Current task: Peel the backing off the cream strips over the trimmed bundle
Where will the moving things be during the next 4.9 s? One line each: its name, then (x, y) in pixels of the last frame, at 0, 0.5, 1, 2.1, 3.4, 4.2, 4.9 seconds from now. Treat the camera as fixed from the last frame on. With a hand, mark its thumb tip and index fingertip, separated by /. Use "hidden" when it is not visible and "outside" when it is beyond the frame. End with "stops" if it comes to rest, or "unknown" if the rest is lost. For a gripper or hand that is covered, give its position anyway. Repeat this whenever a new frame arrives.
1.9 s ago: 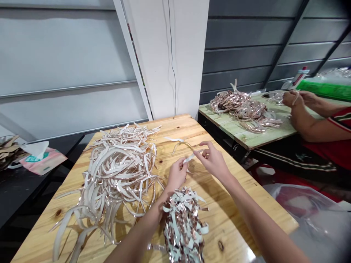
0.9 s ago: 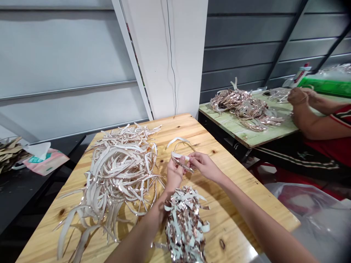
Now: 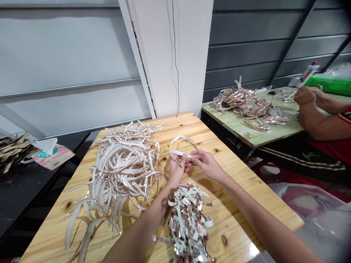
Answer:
cream strip with foil backing: (177, 152) (177, 151) (179, 152) (189, 161) (190, 161) (196, 160) (201, 158)
left hand: (188, 154)/(186, 156) (187, 154)/(186, 156) (187, 154)/(186, 156) (192, 158)/(194, 167) (190, 156)/(191, 165) (191, 154)/(195, 165) (195, 158)/(194, 168)
right hand: (190, 158)/(189, 158) (190, 158)/(189, 157) (190, 157)/(189, 157) (192, 162)/(195, 167) (191, 161)/(196, 168) (205, 149)/(209, 157) (222, 144)/(225, 153)

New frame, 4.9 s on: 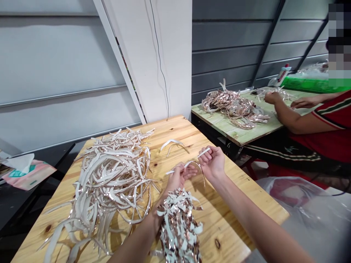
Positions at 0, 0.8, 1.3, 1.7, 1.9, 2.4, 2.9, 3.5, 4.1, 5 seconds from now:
cream strip with foil backing: (190, 162) (175, 169) (178, 165) (179, 167) (179, 169) (181, 169) (182, 170) (174, 163) (171, 164) (167, 166)
left hand: (185, 163)/(184, 173) (180, 163)/(181, 171) (178, 161)/(183, 167) (184, 164)/(188, 171) (187, 165)/(190, 172) (191, 166)/(193, 175) (192, 168)/(192, 176) (176, 159)/(182, 163) (177, 161)/(176, 162) (177, 162)/(171, 166)
right hand: (208, 147)/(212, 155) (180, 165)/(183, 173) (190, 152)/(195, 161) (192, 154)/(197, 162) (191, 156)/(196, 164) (204, 149)/(209, 158) (217, 146)/(219, 154) (200, 144)/(199, 152) (192, 148)/(191, 155) (181, 160)/(180, 163)

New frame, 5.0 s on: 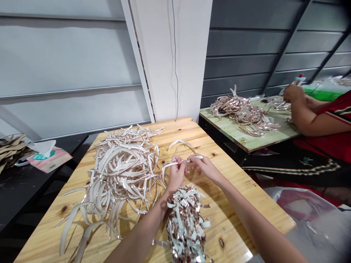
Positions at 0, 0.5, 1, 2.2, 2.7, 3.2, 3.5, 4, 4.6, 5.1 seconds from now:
cream strip with foil backing: (177, 163) (178, 162) (179, 169) (166, 178) hidden hidden hidden hidden hidden hidden
cream strip with foil backing: (184, 144) (184, 144) (184, 144) (184, 144) (184, 144) (184, 144) (197, 148) (197, 157) (192, 173) (188, 154)
left hand: (187, 160)/(180, 163) (190, 160)/(189, 164) (188, 159)/(189, 160) (157, 128)/(162, 143) (184, 156)/(186, 155) (184, 155)/(187, 151) (188, 157)/(194, 149) (190, 156)/(191, 148) (195, 161)/(194, 164) (183, 154)/(184, 156)
right hand: (191, 158)/(189, 161) (193, 159)/(192, 164) (188, 160)/(193, 167) (178, 190)/(185, 183) (185, 164)/(189, 184) (179, 170)/(185, 178) (203, 149)/(208, 147) (197, 149)/(198, 164) (188, 169)/(190, 173) (197, 157)/(198, 163)

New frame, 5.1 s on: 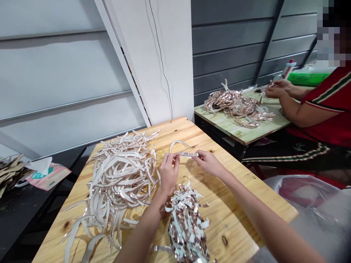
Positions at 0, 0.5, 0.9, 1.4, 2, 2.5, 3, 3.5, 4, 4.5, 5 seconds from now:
cream strip with foil backing: (186, 154) (181, 157) (186, 150) (182, 161) (182, 159) (186, 157) (186, 156) (185, 158) (188, 158) (190, 158) (189, 160)
left hand: (178, 157)/(179, 158) (179, 157)/(179, 163) (179, 155)/(181, 161) (188, 160)/(190, 167) (186, 159)/(190, 165) (182, 156)/(188, 161) (181, 156)/(187, 160) (185, 157)/(188, 162) (184, 156)/(187, 161) (186, 155)/(190, 158) (192, 158)/(194, 159)
right hand: (193, 157)/(195, 162) (196, 151)/(195, 152) (198, 149)/(196, 153) (188, 161)/(188, 167) (188, 159)/(188, 163) (194, 155)/(196, 158) (198, 147)/(195, 156) (188, 160)/(191, 166) (193, 155)/(195, 160) (197, 152)/(201, 157) (201, 149)/(205, 155)

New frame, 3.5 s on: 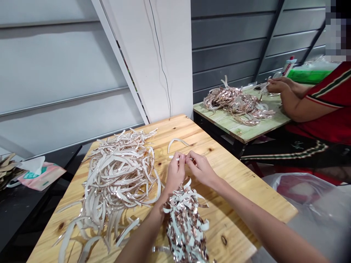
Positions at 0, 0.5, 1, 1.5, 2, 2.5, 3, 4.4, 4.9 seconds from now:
cream strip with foil backing: (184, 158) (186, 157) (188, 157) (188, 159) (189, 156) (179, 154) (179, 160) (176, 154) (176, 158)
left hand: (184, 155)/(187, 161) (183, 154)/(186, 159) (185, 154)/(188, 157) (190, 157)/(193, 158) (185, 154)/(185, 158) (177, 154)/(178, 154) (189, 158)/(186, 155) (175, 153)/(174, 155) (186, 157)/(186, 158)
right hand: (186, 159)/(190, 165) (192, 153)/(194, 159) (197, 150)/(200, 156) (200, 147)/(205, 154) (212, 142)/(217, 150) (188, 151)/(193, 155) (188, 157)/(191, 164) (193, 148)/(193, 156) (188, 158)/(189, 164)

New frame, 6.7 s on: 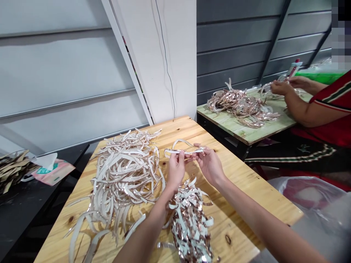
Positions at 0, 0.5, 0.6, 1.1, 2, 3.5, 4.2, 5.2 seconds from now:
cream strip with foil backing: (182, 152) (172, 149) (173, 149) (151, 140) hidden hidden hidden hidden
cream strip with foil backing: (179, 140) (179, 140) (179, 140) (179, 140) (179, 140) (188, 148) (175, 152) (191, 168)
left hand: (185, 151)/(186, 153) (182, 150)/(184, 150) (183, 150)/(185, 150) (156, 137)/(155, 140) (88, 146)/(109, 135) (182, 153)/(185, 153) (179, 150)/(173, 144) (190, 155)/(187, 163)
right hand: (202, 149)/(202, 151) (192, 163)/(195, 159) (191, 162)/(194, 160) (183, 172)/(186, 174) (189, 163)/(187, 176) (198, 153)/(193, 150) (187, 162)/(185, 165) (191, 159)/(192, 164)

